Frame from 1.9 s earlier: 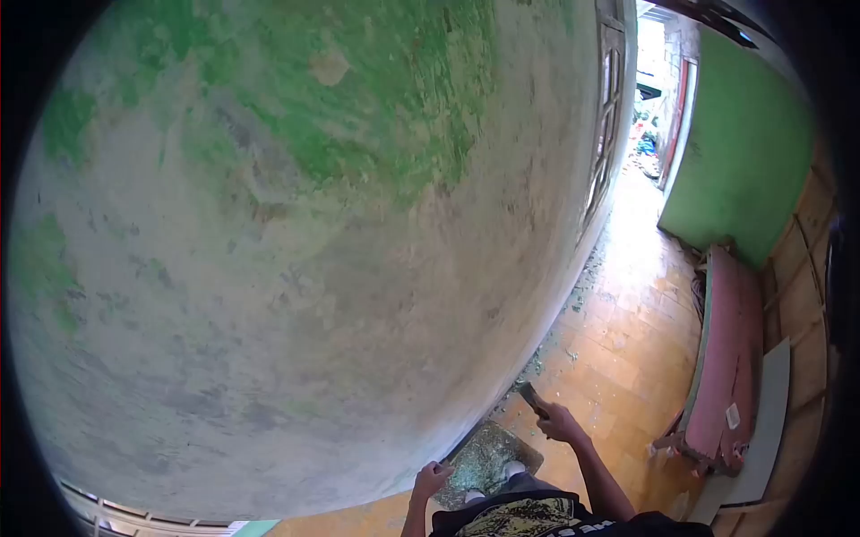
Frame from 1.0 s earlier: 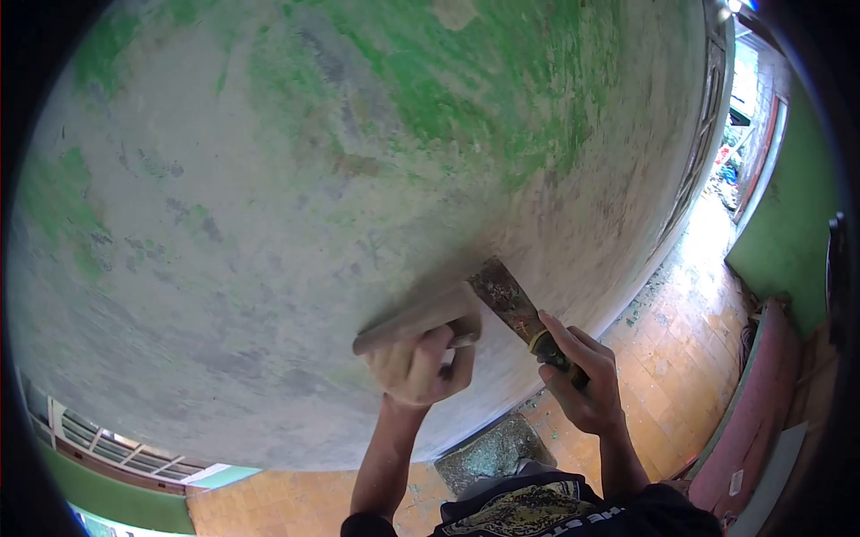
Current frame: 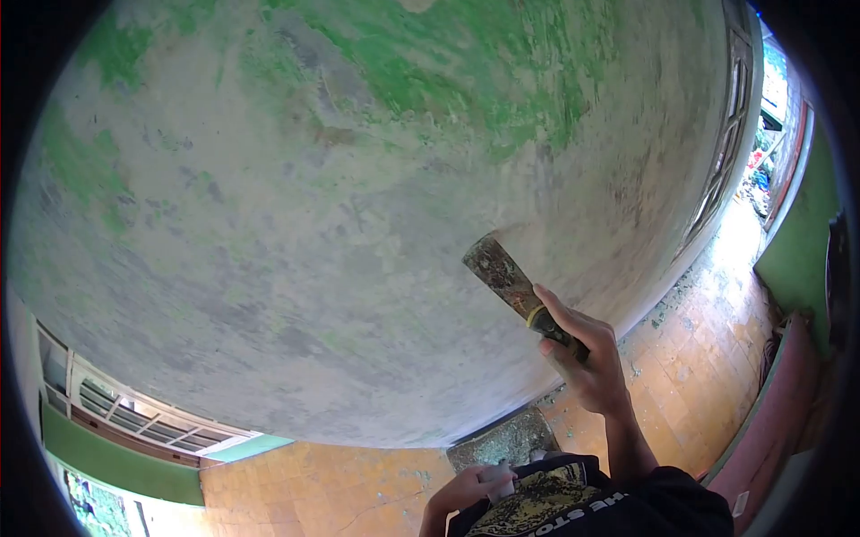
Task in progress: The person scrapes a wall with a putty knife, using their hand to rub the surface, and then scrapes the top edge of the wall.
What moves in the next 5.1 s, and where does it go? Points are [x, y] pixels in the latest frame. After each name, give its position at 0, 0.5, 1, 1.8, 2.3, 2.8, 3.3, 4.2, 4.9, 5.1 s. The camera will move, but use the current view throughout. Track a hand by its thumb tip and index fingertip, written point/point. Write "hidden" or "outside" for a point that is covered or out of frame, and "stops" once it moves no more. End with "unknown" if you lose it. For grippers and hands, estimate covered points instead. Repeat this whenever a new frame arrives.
putty knife with black and yellow handle: [523, 298] [539, 264] [542, 252] [550, 250] [550, 248] [550, 247] [550, 244] [534, 227] [539, 231] [550, 239]
folded piece of sandpaper: [497, 482] [483, 428] [443, 285] [438, 296] [434, 291] [439, 286] [438, 277] [431, 266] [435, 273] [443, 279]
left hand: [505, 478]/[506, 472] [496, 323]/[510, 284] [509, 251]/[531, 196] [505, 242]/[537, 192] [510, 243]/[539, 196] [510, 235]/[538, 193] [521, 232]/[531, 187] [513, 216]/[525, 167] [512, 219]/[530, 168] [508, 228]/[537, 173]
right hand: [545, 347]/[541, 288] [559, 315]/[553, 242] [566, 299]/[552, 240] [576, 298]/[558, 221] [578, 305]/[555, 244] [577, 298]/[555, 227] [574, 297]/[551, 221] [568, 286]/[544, 217] [572, 285]/[552, 216] [576, 284]/[561, 210]

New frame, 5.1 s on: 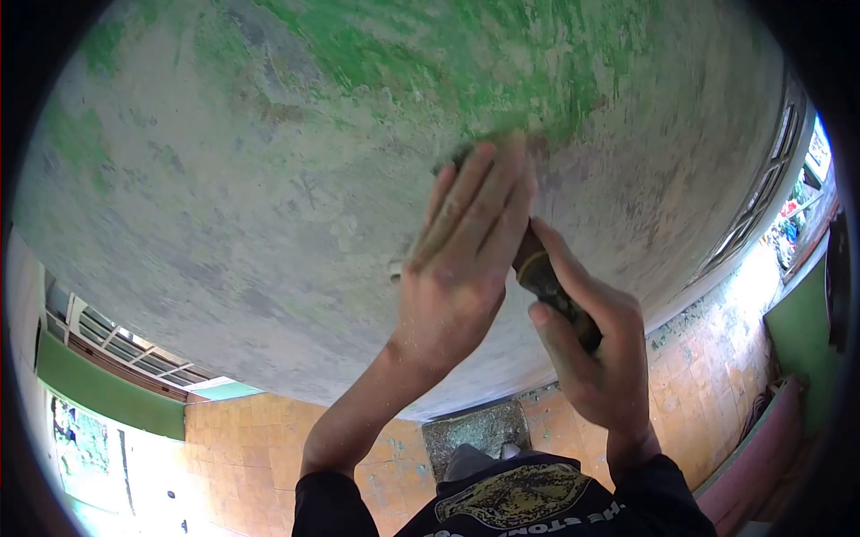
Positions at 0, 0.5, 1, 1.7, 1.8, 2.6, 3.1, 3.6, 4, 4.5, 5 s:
putty knife with black and yellow handle: [525, 250] [527, 249] [525, 243] [518, 229] [514, 231] [521, 251] [522, 251] [530, 242] [525, 240] [564, 321] [537, 311]
folded piece of sandpaper: [396, 271] [396, 272] [395, 270] [390, 259] [391, 260] [394, 269] [388, 269] [388, 263] [387, 264] [446, 399] [423, 395]
left hand: [483, 227]/[525, 171] [476, 229]/[533, 172] [477, 225]/[531, 169] [477, 203]/[516, 151] [481, 210]/[514, 154] [475, 231]/[521, 182] [470, 230]/[518, 185] [471, 226]/[525, 167] [492, 215]/[520, 171] [452, 385]/[441, 334] [443, 382]/[449, 365]
right hand: [545, 307]/[546, 218] [546, 309]/[548, 218] [544, 308]/[546, 217] [541, 297]/[539, 208] [540, 294]/[531, 201] [539, 310]/[538, 218] [541, 309]/[542, 215] [546, 307]/[537, 222] [547, 294]/[534, 213] [575, 372]/[573, 315] [560, 347]/[525, 298]

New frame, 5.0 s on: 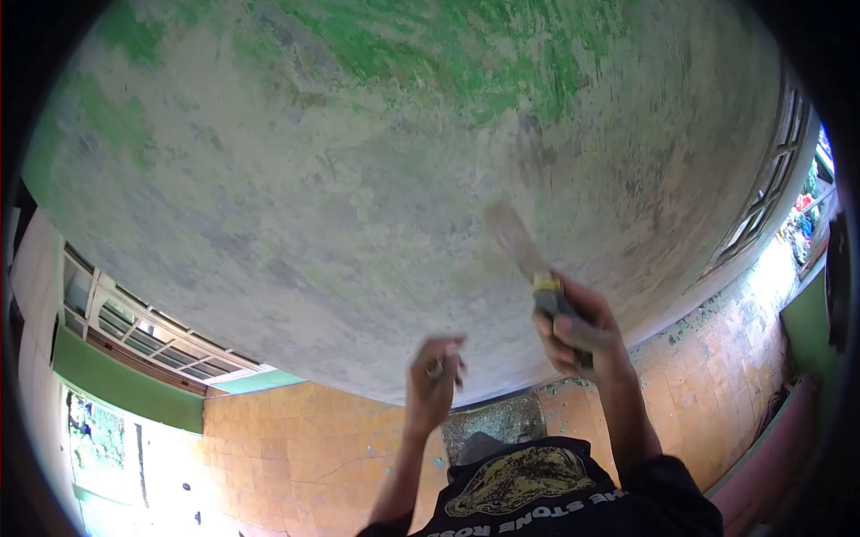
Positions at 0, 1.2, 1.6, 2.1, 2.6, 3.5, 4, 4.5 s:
putty knife with black and yellow handle: [540, 278] [509, 203] [514, 198] [513, 202] [513, 202] [519, 206] [523, 206] [529, 213]
folded piece of sandpaper: [437, 368] [399, 214] [399, 216] [401, 218] [398, 217] [404, 223] [408, 221] [421, 226]
left hand: [456, 356]/[462, 339] [477, 198]/[497, 127] [470, 203]/[501, 127] [469, 194]/[493, 124] [462, 193]/[496, 120] [491, 207]/[497, 139] [496, 207]/[499, 140] [504, 213]/[511, 146]
right hand: [562, 309]/[530, 267] [550, 237]/[517, 181] [552, 237]/[517, 185] [547, 236]/[510, 180] [548, 234]/[508, 183] [553, 233]/[517, 194] [558, 237]/[521, 197] [567, 248]/[530, 201]

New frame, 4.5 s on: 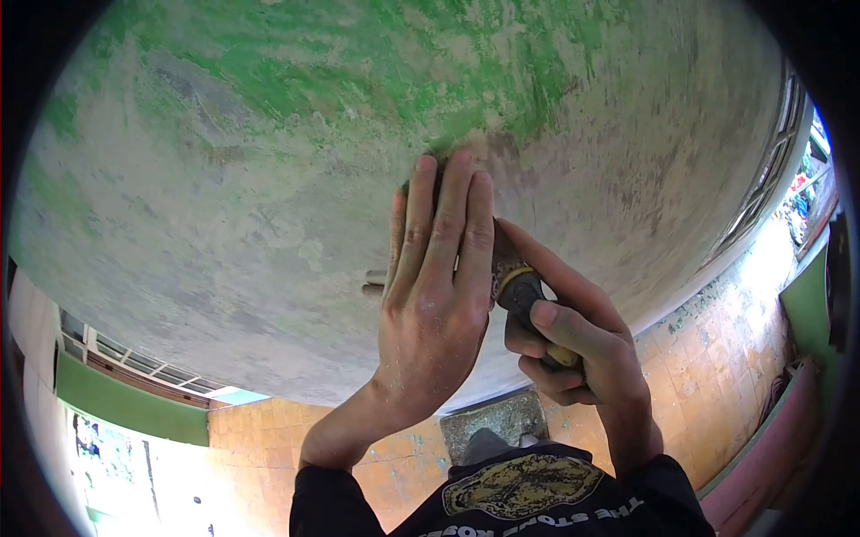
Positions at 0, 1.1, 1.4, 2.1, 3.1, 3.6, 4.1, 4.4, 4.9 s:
putty knife with black and yellow handle: [501, 259] [498, 254] [498, 251] [495, 235] [501, 232] [505, 223] [519, 244] [522, 235] [532, 246]
folded piece of sandpaper: [374, 283] [367, 274] [362, 273] [361, 262] [359, 250] [360, 241] [377, 251] [380, 239] [398, 248]
left hand: [474, 255]/[477, 177] [463, 247]/[469, 167] [466, 248]/[469, 169] [466, 231]/[473, 151] [472, 220]/[485, 141] [477, 214]/[487, 136] [484, 225]/[501, 149] [486, 210]/[504, 132] [498, 233]/[519, 161]
right hand: [546, 309]/[505, 238] [533, 304]/[495, 224] unknown

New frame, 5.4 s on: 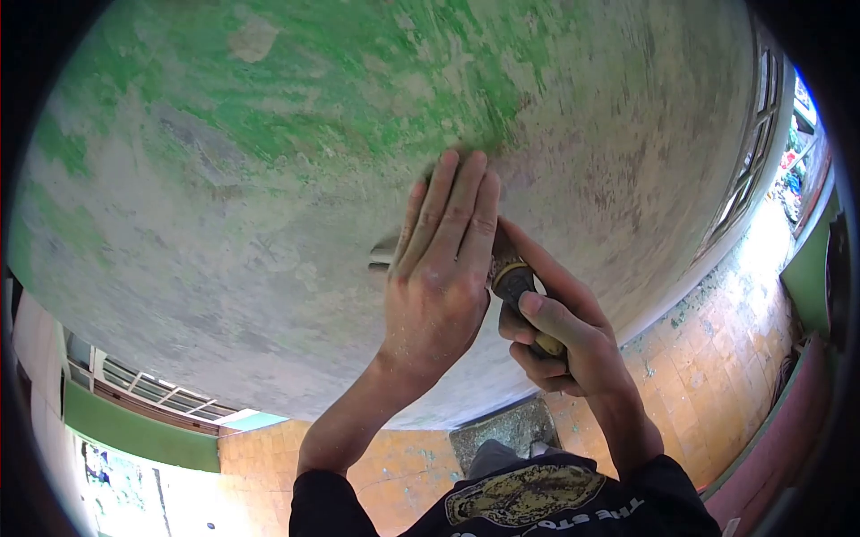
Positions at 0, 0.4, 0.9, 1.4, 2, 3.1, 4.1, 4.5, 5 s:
putty knife with black and yellow handle: [501, 254] [478, 254] [483, 252] [467, 233] [485, 244] [500, 254] [498, 224] [502, 244] [604, 428]
folded piece of sandpaper: [383, 256] [371, 262] [356, 268] [340, 249] [353, 251] [372, 253] [365, 233] [372, 240] [431, 289]
left hand: [476, 240]/[485, 174] [451, 253]/[454, 179] [458, 238]/[460, 167] [440, 208]/[449, 142] [462, 224]/[469, 156] [456, 246]/[490, 170] [465, 221]/[501, 151] [464, 227]/[505, 157] [432, 451]/[432, 449]
right hand: [528, 296]/[499, 227] [507, 299]/[474, 227] [509, 293]/[479, 220] [499, 278]/[464, 204] [511, 286]/[483, 215] unknown

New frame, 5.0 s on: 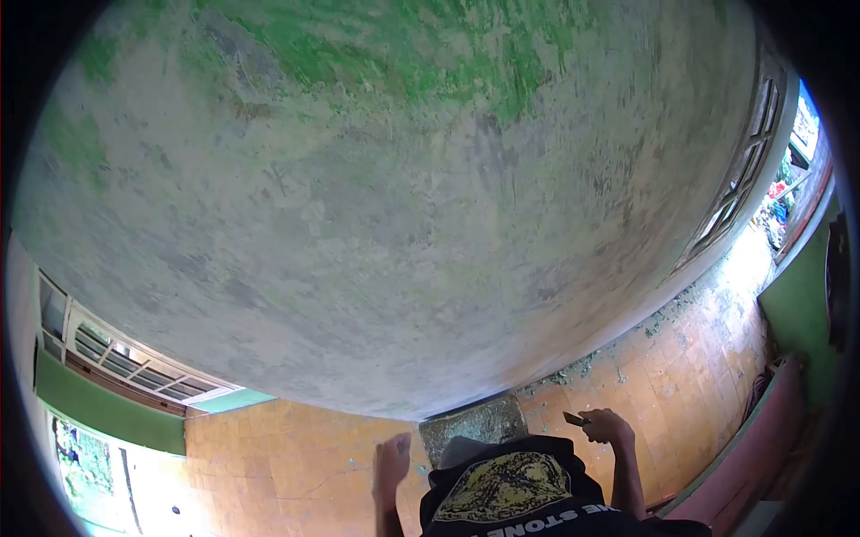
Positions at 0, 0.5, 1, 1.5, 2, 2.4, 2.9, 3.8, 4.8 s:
putty knife with black and yellow handle: [580, 422] [545, 226] [531, 203] [525, 192] [511, 178] [511, 203] [517, 200] [513, 201] [495, 181]
folded piece of sandpaper: [439, 240] [482, 290] [470, 166] [460, 157] [440, 138] [447, 172] [449, 166] [447, 165] [417, 145]
left hand: [407, 436]/[407, 434] [498, 225]/[516, 211] [497, 119]/[535, 143] [488, 108]/[522, 132] [472, 102]/[516, 140] [473, 121]/[511, 153] [477, 119]/[515, 151] [475, 116]/[514, 149] [450, 95]/[491, 120]
right hand: [590, 424]/[581, 415] [567, 271]/[551, 197] [554, 249]/[538, 176] [545, 239]/[527, 167] [533, 233]/[519, 156] [535, 247]/[515, 168] [542, 244]/[519, 174] [539, 245]/[518, 165] [518, 232]/[499, 151]

